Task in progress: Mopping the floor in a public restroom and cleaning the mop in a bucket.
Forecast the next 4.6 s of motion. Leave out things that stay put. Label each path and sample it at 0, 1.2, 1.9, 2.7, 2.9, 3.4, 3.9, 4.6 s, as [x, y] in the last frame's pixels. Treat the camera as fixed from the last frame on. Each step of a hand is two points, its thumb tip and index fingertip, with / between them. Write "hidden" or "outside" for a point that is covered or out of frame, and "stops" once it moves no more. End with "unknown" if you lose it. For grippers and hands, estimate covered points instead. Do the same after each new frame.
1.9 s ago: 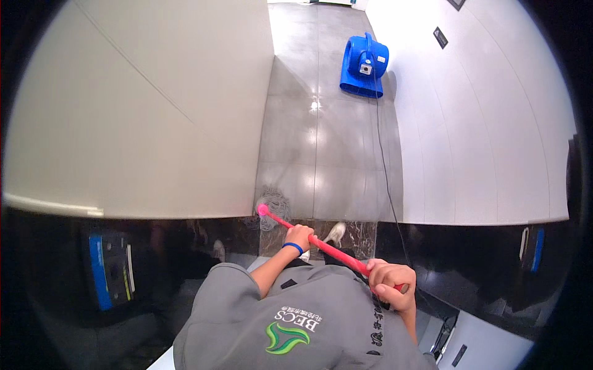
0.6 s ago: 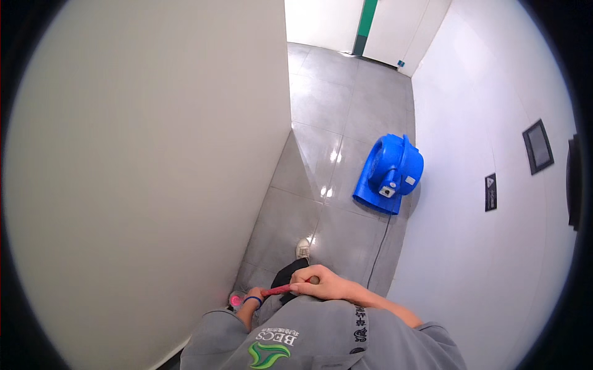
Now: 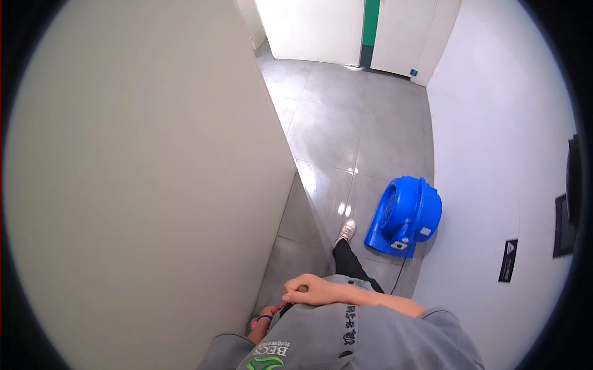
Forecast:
red-handled string mop: [280, 307] [331, 102] [353, 24] [374, 40] [365, 39] [313, 29] [316, 25] [319, 30]
white door with green stripe: [398, 35] [398, 35] [398, 35] [398, 35] [398, 35] [398, 35] [398, 35] [407, 10]
left hand: [279, 306]/[276, 307] [323, 145]/[322, 149] [361, 46]/[355, 49] [396, 54]/[394, 54] [388, 50]/[386, 50] [326, 41]/[325, 42] [321, 25]/[317, 26] [319, 29]/[316, 29]
right hand: [286, 298]/[299, 300] [346, 44]/[355, 45] outside [416, 27]/[416, 31] [409, 23]/[410, 26] [348, 15]/[346, 17] outside outside

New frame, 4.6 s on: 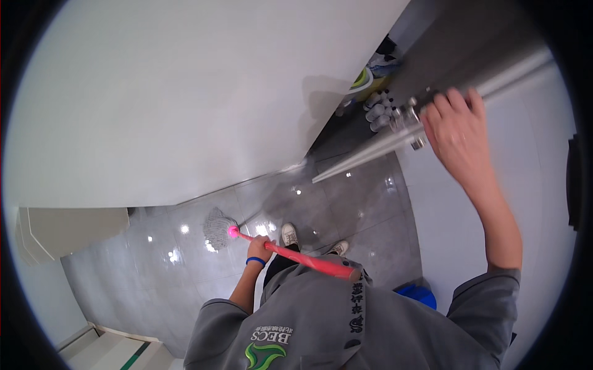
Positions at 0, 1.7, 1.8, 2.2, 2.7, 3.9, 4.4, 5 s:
red-handled string mop: [278, 250] [443, 139] [442, 129] [426, 112] [403, 67] [389, 22] [396, 51] [394, 58]
white door with green stripe: [435, 116] [477, 128] stops
left hand: [275, 243]/[269, 245] [490, 176]/[486, 173] [490, 172]/[487, 169] [430, 107]/[429, 106] [392, 68]/[388, 70] [396, 10]/[391, 15] [358, 65]/[353, 60] [312, 96]/[306, 100]

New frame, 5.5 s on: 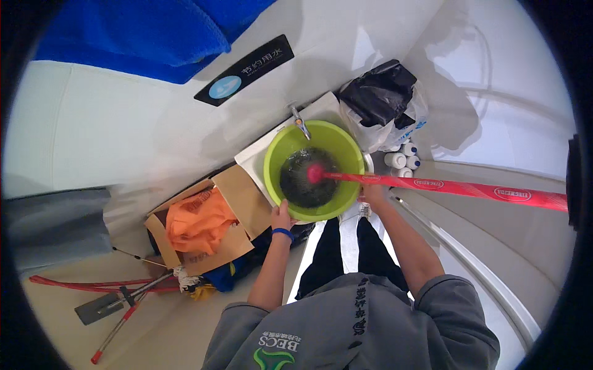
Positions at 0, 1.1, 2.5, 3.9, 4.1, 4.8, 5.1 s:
red-handled string mop: [426, 185] [426, 185] [418, 223] [467, 154] [471, 154] [466, 166] [466, 166]
lime green plastic bucket: [313, 171] [287, 222] [274, 251] [287, 246] [291, 243] [305, 179] [301, 173]
left hand: [285, 200]/[287, 203] [270, 223]/[268, 228] [285, 219]/[282, 229] [299, 211]/[295, 222] [293, 213]/[290, 225] [277, 185]/[275, 188] [268, 188]/[269, 188]
right hand: [360, 178]/[361, 173] [343, 204]/[337, 195] [354, 283]/[386, 283] [441, 160]/[451, 172] [453, 149]/[459, 160] [351, 157]/[354, 146] [304, 131]/[299, 115]

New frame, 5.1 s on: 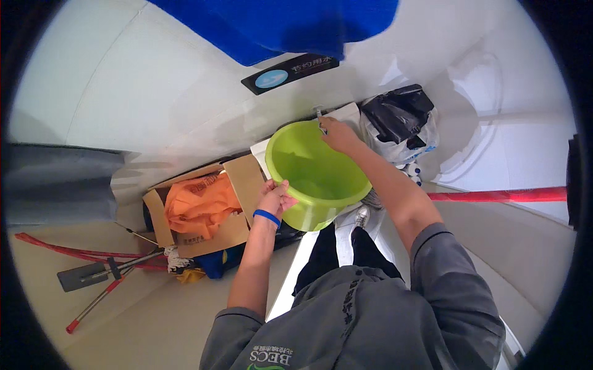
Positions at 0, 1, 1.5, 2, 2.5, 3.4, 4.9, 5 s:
red-handled string mop: [463, 196] [463, 196] [463, 196] [463, 196] [463, 196] [463, 196] [454, 221] [454, 222]
lime green plastic bucket: [318, 173] [315, 181] [318, 178] [299, 214] [291, 230] [328, 181] [335, 169] [334, 170]
left hand: [285, 182]/[285, 181] [274, 170]/[275, 171] [280, 161]/[279, 163] [282, 162]/[281, 167] [288, 169]/[285, 172] [290, 154]/[288, 157] [306, 187]/[299, 181] [305, 183]/[296, 176]
right hand: [325, 134]/[323, 119] [342, 135]/[336, 116] [328, 152]/[330, 146] [329, 217]/[331, 212] [321, 220]/[318, 222] [357, 207]/[368, 199] [450, 210]/[456, 229] [460, 214]/[464, 232]

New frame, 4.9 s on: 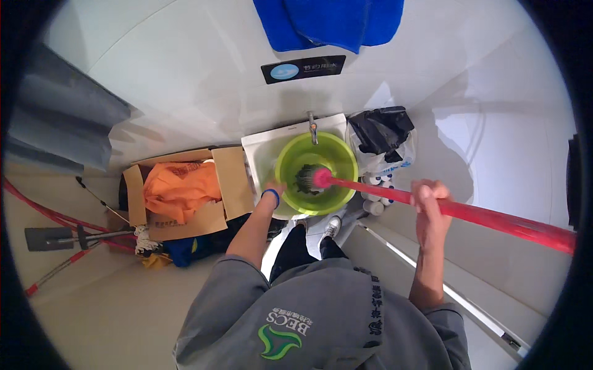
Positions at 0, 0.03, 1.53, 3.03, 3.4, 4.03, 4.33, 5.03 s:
red-handled string mop: [426, 202] [427, 203] [430, 225] [384, 189] [388, 202] [380, 195] [380, 199] [388, 179]
lime green plastic bucket: [316, 173] [315, 173] [307, 175] [300, 181] stops
left hand: [286, 186]/[280, 181] [286, 182]/[278, 175] [300, 209]/[300, 209] [212, 346]/[199, 354] outside outside outside outside
right hand: [424, 187]/[429, 206] [432, 190]/[436, 208] [445, 214]/[450, 234] [374, 175]/[393, 190] [376, 191]/[396, 204] [396, 188]/[415, 197] [398, 195]/[418, 205] [367, 173]/[369, 179]

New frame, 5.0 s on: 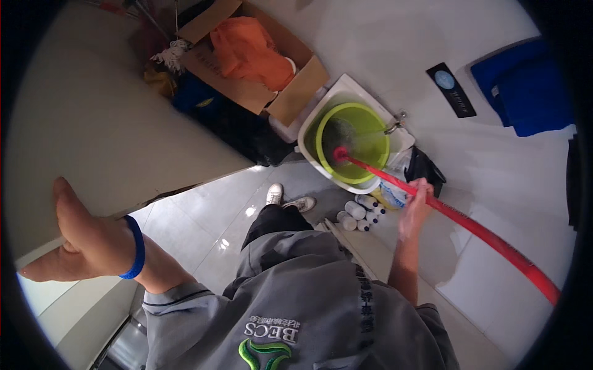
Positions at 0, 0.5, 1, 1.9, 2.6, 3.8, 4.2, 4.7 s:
red-handled string mop: [431, 201] [461, 156] [433, 191] [444, 198] [469, 175] [472, 175] [445, 197] [477, 176]
left hand: [54, 177]/[28, 189] [66, 172]/[27, 199] [55, 187]/[22, 211] [67, 186]/[35, 203] [73, 184]/[40, 204] [61, 176]/[28, 189] [65, 188]/[29, 201] [66, 171]/[31, 182]
right hand: [429, 182]/[426, 187] [527, 147]/[518, 170] [416, 162]/[411, 177] [455, 181]/[449, 189] [553, 181]/[540, 196] [520, 166]/[509, 185] [421, 166]/[418, 179] [562, 192]/[552, 205]

